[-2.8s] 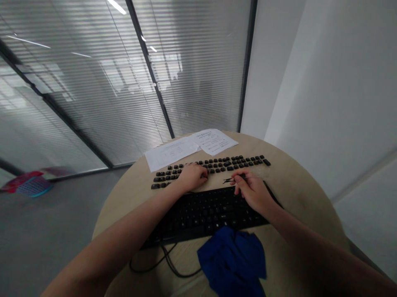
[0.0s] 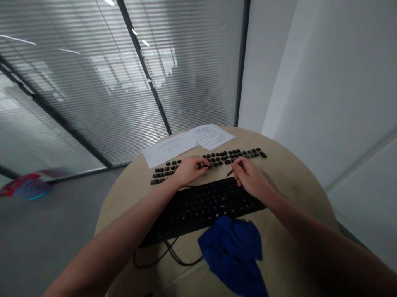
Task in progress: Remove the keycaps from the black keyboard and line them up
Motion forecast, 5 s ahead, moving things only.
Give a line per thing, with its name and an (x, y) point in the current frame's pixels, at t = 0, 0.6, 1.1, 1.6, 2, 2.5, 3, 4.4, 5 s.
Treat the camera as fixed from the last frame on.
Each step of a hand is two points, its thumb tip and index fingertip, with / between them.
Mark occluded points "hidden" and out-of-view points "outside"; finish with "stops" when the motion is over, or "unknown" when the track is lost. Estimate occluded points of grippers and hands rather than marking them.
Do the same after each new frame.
black wire keycap puller: (236, 168) (240, 165) (238, 169) (222, 185) (220, 185) (220, 192) (222, 193) (255, 154) (253, 154)
left hand: (205, 170)/(209, 168) (210, 171)/(211, 170) (207, 171)/(207, 171) (203, 196)/(208, 195) (204, 197)/(208, 196) (205, 197)/(209, 196) (204, 197)/(208, 196) (218, 169)/(221, 168) (215, 170)/(216, 169)
right hand: (231, 165)/(234, 170) (234, 162)/(237, 169) (233, 165)/(236, 172) (214, 188)/(219, 194) (213, 186)/(219, 193) (213, 198)/(217, 201) (215, 198)/(219, 201) (253, 149)/(252, 156) (252, 150)/(250, 156)

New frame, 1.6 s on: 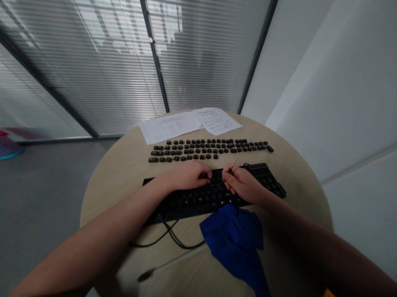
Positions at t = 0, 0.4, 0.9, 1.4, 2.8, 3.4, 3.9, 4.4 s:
black wire keycap puller: (230, 172) (227, 173) (226, 180) (228, 181) (273, 145) (271, 145) (254, 161) (236, 175)
left hand: (206, 182)/(210, 181) (207, 182)/(211, 182) (208, 183)/(211, 182) (207, 182)/(210, 182) (223, 155)/(226, 155) (219, 157)/(219, 155) (215, 181)/(219, 176) (214, 191)/(224, 181)
right hand: (221, 175)/(225, 181) (221, 173)/(225, 180) (219, 185)/(222, 188) (220, 185)/(224, 188) (273, 139)/(267, 146) (271, 140)/(265, 147) (251, 158)/(250, 166) (227, 180)/(231, 185)

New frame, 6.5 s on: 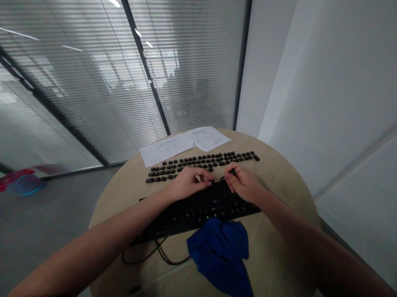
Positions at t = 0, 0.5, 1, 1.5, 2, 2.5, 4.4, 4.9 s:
black wire keycap puller: (228, 174) (241, 164) (254, 154) (224, 180) (222, 186) (223, 195) (238, 177) (235, 178)
small black keycap: (213, 181) (218, 167) stops
left hand: (211, 182)/(212, 181) (217, 170)/(218, 169) (216, 171)/(215, 168) (204, 199)/(203, 198) (206, 201)/(205, 197) (206, 200)/(204, 197) (215, 204)/(216, 201) (216, 203)/(218, 199)

